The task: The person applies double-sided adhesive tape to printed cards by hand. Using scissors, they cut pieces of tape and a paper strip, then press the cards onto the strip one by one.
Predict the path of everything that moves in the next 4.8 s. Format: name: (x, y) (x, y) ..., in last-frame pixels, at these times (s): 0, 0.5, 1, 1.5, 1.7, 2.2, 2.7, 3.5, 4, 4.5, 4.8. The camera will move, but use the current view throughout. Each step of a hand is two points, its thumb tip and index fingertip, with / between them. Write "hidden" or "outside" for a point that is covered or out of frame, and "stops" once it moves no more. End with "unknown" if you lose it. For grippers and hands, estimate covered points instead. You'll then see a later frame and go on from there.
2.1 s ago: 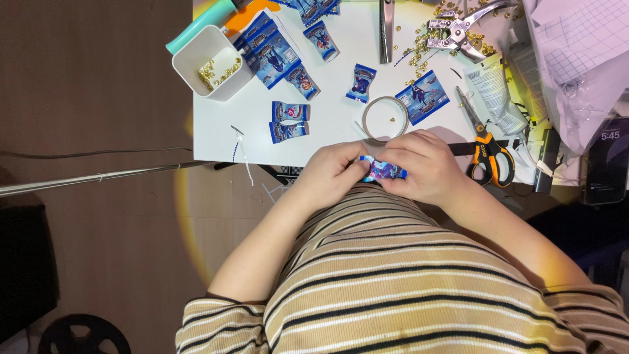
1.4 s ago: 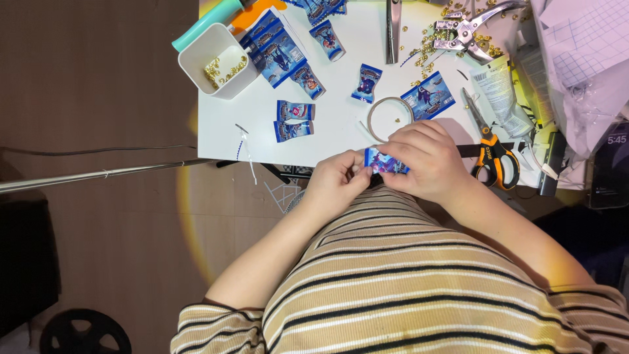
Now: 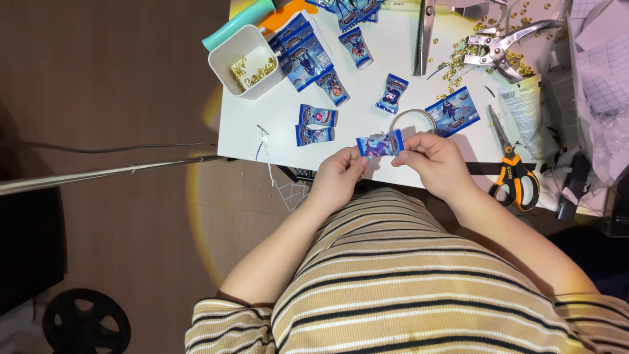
small blue printed packet: (380, 146) (382, 97) (372, 94) stops
small blue printed packet: (356, 48) (356, 48) (353, 44) (372, 125) (389, 136) (430, 192) (447, 286) (438, 238) (424, 225) (421, 225) (426, 227)
left hand: (362, 158)/(365, 167) (354, 138)/(346, 134) (328, 147)/(328, 143) (373, 137)/(353, 108) (381, 141)/(371, 117) (435, 210)/(416, 165) (421, 283)/(447, 246) (414, 237)/(439, 231) (402, 227)/(432, 216) (412, 218)/(415, 209) (416, 216)/(414, 212)
right hand: (399, 155)/(398, 152) (402, 98)/(402, 100) (376, 57)/(345, 52) (367, 138)/(373, 110) (384, 149)/(391, 121) (417, 200)/(435, 174) (450, 271)/(452, 253) (442, 257)/(440, 214) (428, 225)/(426, 208) (416, 218)/(422, 209) (426, 211)/(431, 216)

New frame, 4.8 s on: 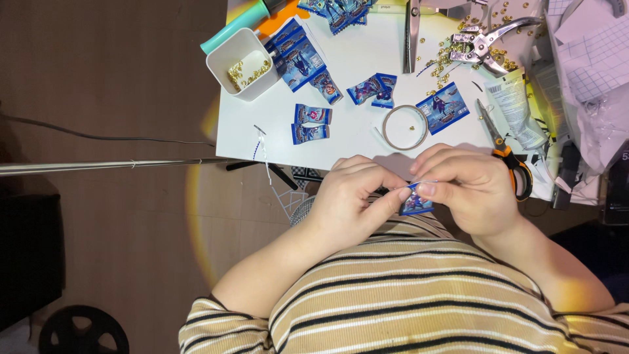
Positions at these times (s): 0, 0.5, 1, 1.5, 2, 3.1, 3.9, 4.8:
small blue printed packet: (415, 199) (409, 165) (407, 181) (407, 182) (408, 173) (396, 161) (402, 158) (402, 172)
left hand: (406, 192)/(404, 189) (393, 172)/(388, 163) (392, 166)/(392, 169) (387, 168)/(390, 170) (388, 178)/(382, 182) (389, 174)/(386, 173) (389, 163)/(391, 158) (382, 174)/(382, 180)
right hand: (415, 187)/(421, 193) (393, 172)/(406, 145) (389, 182)/(403, 167) (390, 183)/(401, 169) (392, 173)/(404, 160) (399, 172)/(406, 168) (395, 169)/(398, 166) (390, 177)/(396, 157)

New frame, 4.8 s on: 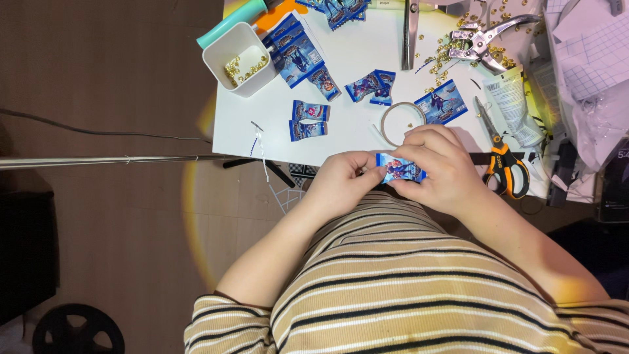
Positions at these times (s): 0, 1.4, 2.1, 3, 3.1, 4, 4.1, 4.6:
small blue printed packet: (401, 169) (402, 163) (399, 175) (398, 145) (397, 148) (406, 139) (414, 140) (407, 168)
left hand: (381, 171)/(381, 177) (381, 162)/(381, 160) (396, 175)/(388, 168) (379, 142)/(377, 147) (379, 149)/(377, 153) (390, 162)/(391, 158) (402, 172)/(407, 162) (384, 166)/(385, 158)
right hand: (390, 174)/(395, 154) (421, 154)/(419, 154) (406, 166)/(402, 168) (385, 154)/(400, 127) (388, 154)/(399, 132) (406, 151)/(396, 137) (407, 149)/(405, 133) (390, 174)/(402, 154)

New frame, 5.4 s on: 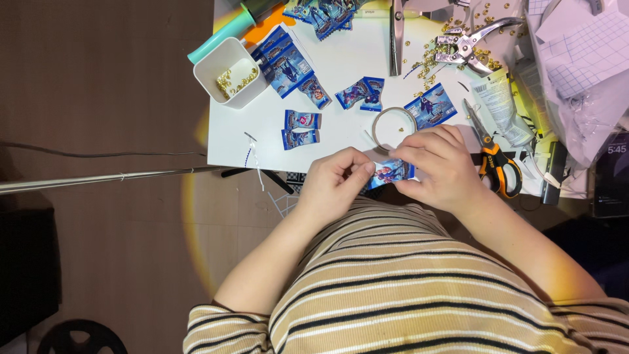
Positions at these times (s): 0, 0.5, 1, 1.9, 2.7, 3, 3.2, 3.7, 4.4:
small blue printed packet: (390, 173) (391, 166) (383, 147) (388, 172) (380, 154) (382, 170) (383, 167) (383, 160) (387, 168)
left hand: (369, 164)/(370, 169) (371, 172)/(367, 178) (368, 166)/(366, 162) (380, 184)/(375, 183) (364, 159)/(362, 167) (366, 166)/(365, 167) (369, 165)/(368, 157) (372, 161)/(372, 153) (385, 180)/(371, 160)
right hand: (392, 172)/(393, 153) (389, 171)/(396, 155) (396, 166)/(406, 117) (386, 181)/(390, 175) (383, 167)/(389, 129) (380, 169)/(377, 157) (377, 170)/(376, 157) (386, 154)/(381, 150) (389, 180)/(390, 155)

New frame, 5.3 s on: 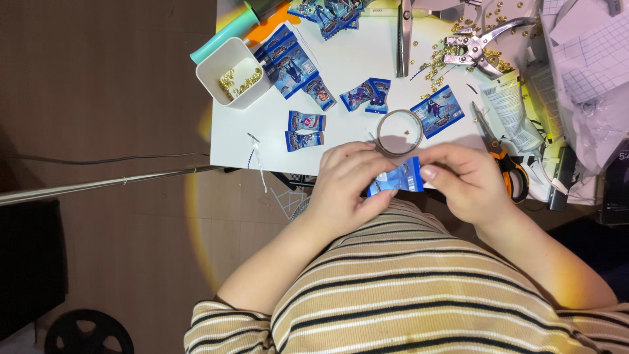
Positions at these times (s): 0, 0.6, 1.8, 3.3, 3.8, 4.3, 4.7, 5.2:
small blue printed packet: (356, 96) (356, 96) (356, 96) (356, 96) (356, 96) (356, 96) (356, 96) (361, 73)
small blue printed packet: (396, 178) (400, 177) (391, 168) (381, 122) (360, 64) (358, 52) (358, 52) (358, 45)
small blue printed packet: (377, 95) (377, 95) (377, 95) (377, 95) (377, 95) (377, 95) (378, 98) (382, 65)
flat blue printed card: (437, 111) (437, 111) (437, 111) (437, 111) (437, 111) (430, 118) (446, 110) (456, 100)
roll of double-sided tape: (399, 132) (399, 132) (399, 132) (399, 132) (399, 132) (399, 132) (394, 132) (403, 100)
left hand: (395, 191)/(394, 166) (384, 178)/(389, 163) (381, 180)/(380, 182) (363, 127)/(360, 134) (353, 72)/(349, 76) (391, 105)/(389, 88) (370, 149)/(378, 138) (386, 119)/(391, 111)
right hand: (423, 168)/(413, 162) (417, 161)/(417, 159) (388, 178)/(393, 179) (380, 128)/(378, 108) (434, 76)/(431, 63) (430, 128)/(422, 101) (443, 106)/(448, 97) (462, 101)/(456, 91)

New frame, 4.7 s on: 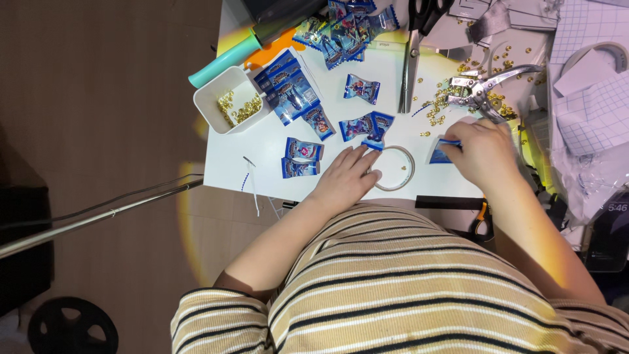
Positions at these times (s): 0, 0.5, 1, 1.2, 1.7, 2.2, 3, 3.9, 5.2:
small blue printed packet: (356, 127) (363, 107) (369, 102) (367, 96) (355, 82) (338, 82) stops
small blue printed packet: (362, 88) (363, 81) (363, 82) (363, 80) (369, 73) (365, 78) stops
small blue printed packet: (378, 129) (385, 99) stops
flat blue printed card: (445, 151) (456, 148) (444, 172) (446, 171) (454, 169) (462, 166) stops
roll of double-sided tape: (392, 168) (403, 138) (394, 162) (394, 162) (405, 161) (399, 169) (387, 170) (386, 170) (369, 163)
stack of blue printed cards: (288, 88) (288, 88) (288, 88) (288, 88) (288, 88) (288, 88) (288, 88) (280, 74) (313, 42)
blue packet with pink emblem: (305, 150) (305, 150) (305, 150) (305, 150) (305, 150) (305, 150) (305, 150) (320, 132) (320, 132)
small blue printed packet: (301, 168) (301, 168) (301, 168) (301, 168) (301, 168) (303, 168) (306, 167) (309, 155) (309, 155)
left hand: (366, 183)/(376, 173) (385, 155)/(391, 148) (378, 141)/(377, 129) (367, 123)/(366, 99) (348, 97)/(347, 71) (323, 109)/(326, 98) (294, 181)/(296, 154) (296, 84)/(282, 53) (305, 58)/(302, 24)
right hand: (443, 146)/(449, 138) (462, 148)/(457, 137) (439, 167)/(437, 150) (417, 163)/(423, 148) (414, 154)/(419, 147) (406, 158)/(408, 148) (401, 158)/(406, 148) (410, 163)/(413, 153) (384, 166)/(389, 159)

